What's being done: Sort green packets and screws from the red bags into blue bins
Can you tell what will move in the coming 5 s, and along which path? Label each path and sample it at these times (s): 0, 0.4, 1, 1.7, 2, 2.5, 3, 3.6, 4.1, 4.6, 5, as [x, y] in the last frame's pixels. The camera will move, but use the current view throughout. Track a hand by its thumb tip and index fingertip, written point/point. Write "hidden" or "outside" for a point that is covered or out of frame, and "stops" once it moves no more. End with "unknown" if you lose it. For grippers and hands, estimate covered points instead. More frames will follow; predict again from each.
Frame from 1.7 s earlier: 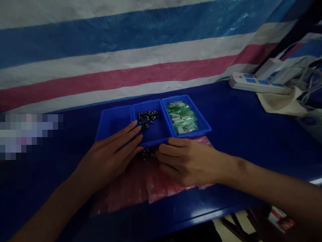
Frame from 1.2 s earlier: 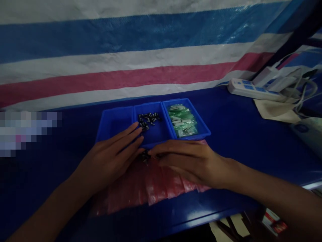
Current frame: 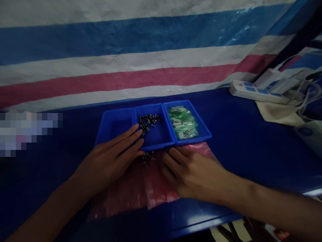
small black screw: hidden hidden hidden hidden hidden [163, 153] [159, 130] stops
right hand: [167, 167]/[170, 173] [162, 170]/[155, 171] [157, 162]/[166, 163] [155, 169]/[159, 175] [159, 170]/[160, 176] [159, 154]/[159, 154] [158, 171]/[155, 170] [156, 171]/[155, 172] [157, 169]/[158, 174] [161, 169]/[158, 170] [159, 156]/[177, 155]

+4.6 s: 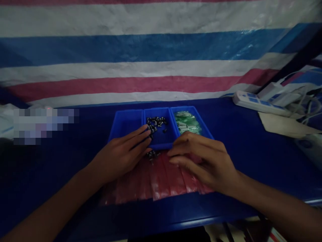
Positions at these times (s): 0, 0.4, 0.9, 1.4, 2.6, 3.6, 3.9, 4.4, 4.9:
right hand: [170, 160]/[167, 161] [168, 149]/[184, 151] [177, 131]/[172, 114] [177, 161]/[175, 163] [166, 157]/[168, 162] [159, 169]/[162, 172] [159, 166]/[162, 172] [163, 170]/[162, 172] [165, 166]/[157, 168]

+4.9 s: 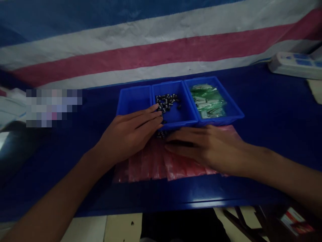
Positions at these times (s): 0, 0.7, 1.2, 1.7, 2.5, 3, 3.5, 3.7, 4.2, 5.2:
left hand: [158, 125]/[163, 120] [158, 124]/[163, 121] [159, 126]/[165, 123] [160, 126]/[164, 121] [160, 125]/[161, 121] [155, 120]/[161, 119] [155, 121]/[162, 118] [156, 121]/[162, 120] [157, 122]/[163, 118] [152, 117]/[161, 116]
right hand: [178, 145]/[168, 148] [175, 140]/[168, 146] [183, 129]/[183, 136] [175, 137]/[172, 140] [178, 135]/[177, 137] [170, 146]/[161, 147] [165, 142]/[170, 148] [174, 134]/[169, 140] [176, 166]/[183, 160] [158, 142]/[161, 143]

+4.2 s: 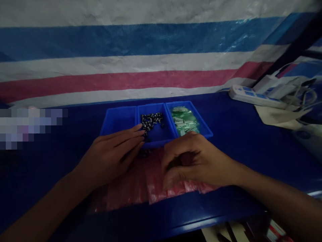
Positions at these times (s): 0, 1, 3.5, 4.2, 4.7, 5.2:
right hand: [154, 188]/[163, 180] [143, 162]/[147, 163] unknown

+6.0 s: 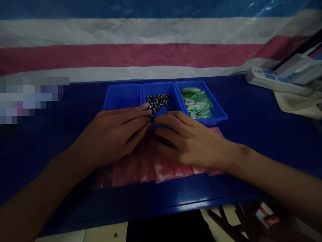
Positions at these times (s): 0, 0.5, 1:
right hand: [158, 142]/[157, 141] [165, 133]/[163, 138] [178, 114]/[166, 110]

